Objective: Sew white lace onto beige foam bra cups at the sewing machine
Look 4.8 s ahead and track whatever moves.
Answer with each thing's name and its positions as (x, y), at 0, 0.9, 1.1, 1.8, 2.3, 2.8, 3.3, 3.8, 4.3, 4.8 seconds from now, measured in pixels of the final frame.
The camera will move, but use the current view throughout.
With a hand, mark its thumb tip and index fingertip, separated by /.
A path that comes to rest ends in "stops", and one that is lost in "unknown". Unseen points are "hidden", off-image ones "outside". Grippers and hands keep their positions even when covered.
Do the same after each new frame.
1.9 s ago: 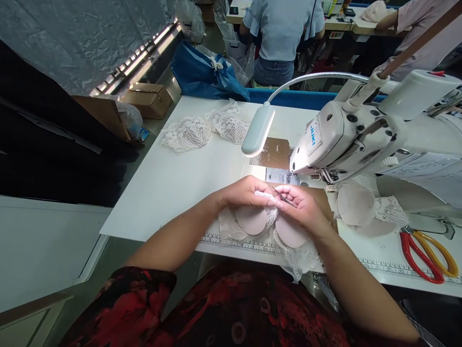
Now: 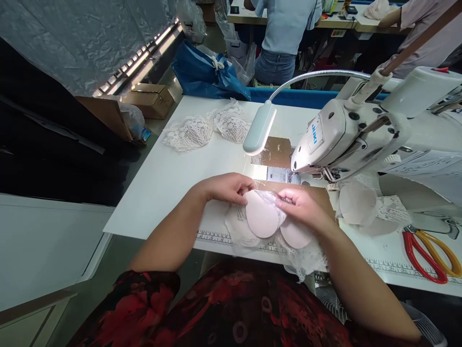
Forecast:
small metal thread snips: (284, 198) (287, 194) (285, 188) (306, 212) (321, 228) (319, 224) (322, 228) (319, 214) (298, 201) (294, 197)
left hand: (251, 205)/(258, 197) (272, 201)/(269, 202) (271, 195)/(273, 196) (266, 175)/(273, 187) (251, 160)/(263, 175) (252, 201)/(255, 195) (258, 199)/(262, 195) (269, 201)/(274, 196) (272, 172)/(276, 168) (286, 199)/(287, 183)
right hand: (273, 202)/(274, 208) (276, 195)/(273, 197) (285, 190)/(278, 184) (286, 193)/(283, 189) (306, 227)/(311, 233) (305, 221)/(306, 224) (308, 225)/(308, 229) (304, 214)/(304, 216) (294, 201)/(296, 210) (292, 197)/(289, 196)

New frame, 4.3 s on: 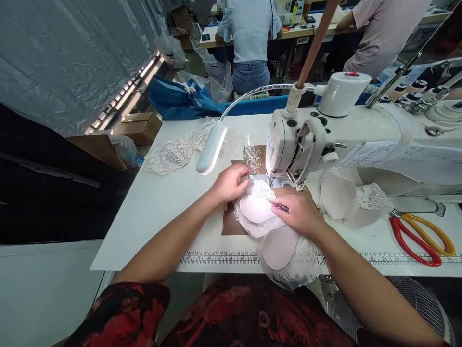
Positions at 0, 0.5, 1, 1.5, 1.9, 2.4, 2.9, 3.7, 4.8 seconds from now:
pair of beige bra cups with white lace: (269, 228) (270, 228) (270, 226) (269, 224) (268, 223) (268, 221) (256, 224) hidden hidden
small metal thread snips: (279, 205) (277, 202) (275, 203) (276, 204) (276, 207) (277, 201) (289, 227) hidden (369, 230)
left hand: (250, 181)/(254, 177) (268, 205)/(269, 189) (264, 199)/(267, 183) (266, 204)/(269, 189) (265, 201)/(271, 194) (262, 192)/(267, 183) (251, 193)/(252, 189) (178, 165)/(175, 148) (341, 211)/(331, 213)
right hand: (275, 206)/(279, 215) (274, 202)/(273, 202) (277, 204)/(271, 198) (278, 206)/(271, 194) (280, 207)/(271, 197) (277, 203)/(271, 193) (276, 223)/(281, 234) (224, 182)/(213, 176) (361, 229)/(354, 227)

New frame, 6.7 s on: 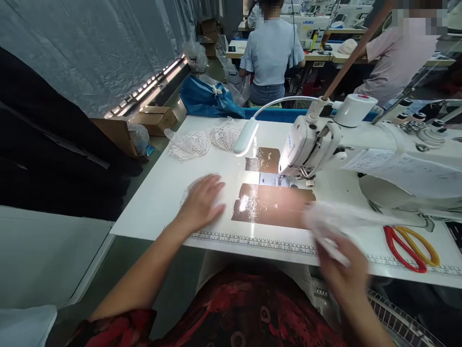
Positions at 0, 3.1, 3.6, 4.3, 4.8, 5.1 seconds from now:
beige foam cup with white lace: (332, 227) (236, 225) (265, 234) (261, 241) (266, 244) (269, 242)
left hand: (227, 208)/(231, 189) (232, 214)/(253, 215) (236, 300)/(243, 305) (259, 247)/(261, 232) (262, 235)/(263, 239) (263, 229)/(262, 240)

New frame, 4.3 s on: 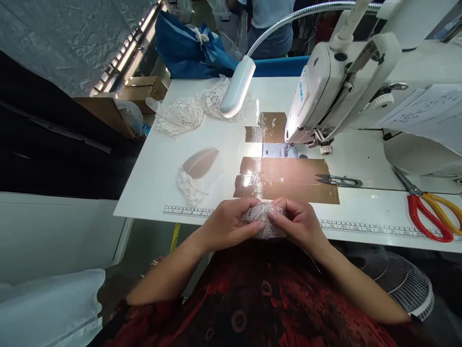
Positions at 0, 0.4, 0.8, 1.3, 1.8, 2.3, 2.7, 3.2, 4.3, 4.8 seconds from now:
beige foam cup with white lace: (263, 220) (271, 223) (275, 221) (281, 220) (263, 159) (269, 153) (271, 155) (270, 143) (231, 162) (231, 162)
beige foam cup with white lace: (198, 173) (198, 173) (198, 173) (198, 173) (198, 173) (198, 173) (198, 173) (198, 173) (197, 173) (248, 199)
left hand: (262, 225)/(264, 209) (264, 213)/(266, 216) (266, 207)/(265, 217) (278, 209)/(276, 208) (247, 147)/(241, 158) (287, 171)/(278, 176) (283, 165)/(285, 161) (279, 160)/(286, 156) (201, 155)/(202, 151) (236, 189)/(243, 184)
right hand: (269, 212)/(274, 222) (270, 211)/(278, 221) (279, 210)/(276, 199) (280, 203)/(284, 209) (304, 182)/(299, 180) (295, 171)/(284, 173) (296, 171)/(285, 170) (294, 170)/(282, 163) (291, 169)/(284, 163) (256, 198)/(254, 185)

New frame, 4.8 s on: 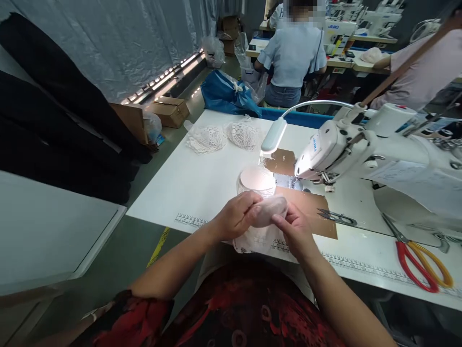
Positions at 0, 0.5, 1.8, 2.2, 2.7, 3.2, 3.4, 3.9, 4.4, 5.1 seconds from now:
beige foam cup with white lace: (256, 183) (230, 180) (225, 177) stops
beige foam cup with white lace: (264, 218) (359, 230) (276, 233) (282, 240) (281, 238) (284, 238) (261, 188) (274, 185) (274, 187) (274, 182)
left hand: (258, 206)/(262, 204) (250, 203)/(248, 185) (273, 218)/(270, 230) (285, 236)/(280, 230) (292, 229)/(288, 229) (288, 207)/(280, 213) (259, 169)/(254, 173) (296, 201)/(287, 202) (293, 192)/(294, 190) (286, 185)/(292, 179)
right hand: (274, 218)/(270, 207) (339, 243)/(339, 235) (298, 226)/(287, 230) (286, 229)/(286, 231) (293, 223)/(295, 228) (299, 213)/(299, 220) (318, 210)/(314, 213) (304, 199)/(292, 198) (302, 201)/(291, 191) (303, 202)/(290, 193)

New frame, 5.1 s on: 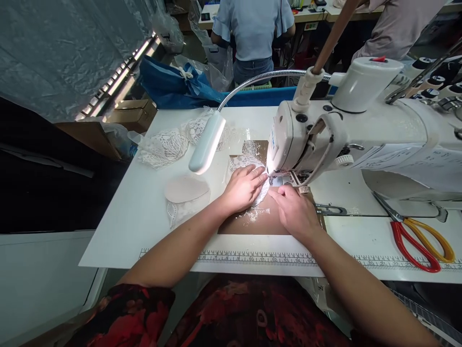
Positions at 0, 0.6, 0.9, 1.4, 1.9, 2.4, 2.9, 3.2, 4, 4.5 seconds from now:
beige foam cup with white lace: (249, 184) (250, 215) (255, 219) (256, 216) (259, 214) (256, 210) (254, 201) (253, 201) (250, 197) (249, 197)
left hand: (261, 186)/(268, 176) (252, 193)/(261, 183) (256, 202)/(251, 199) (260, 194)/(247, 189) (266, 203)/(269, 198) (262, 201)/(269, 185) (263, 204)/(267, 196) (264, 202)/(260, 206) (261, 210)/(272, 209) (259, 211)/(270, 209)
right hand: (284, 201)/(269, 193) (279, 209)/(267, 205) (284, 208)/(275, 208) (285, 208)/(276, 210) (289, 207)/(276, 202) (284, 203)/(274, 197) (286, 202)/(275, 197) (286, 201)/(275, 199) (290, 219)/(275, 215) (289, 218)/(275, 214)

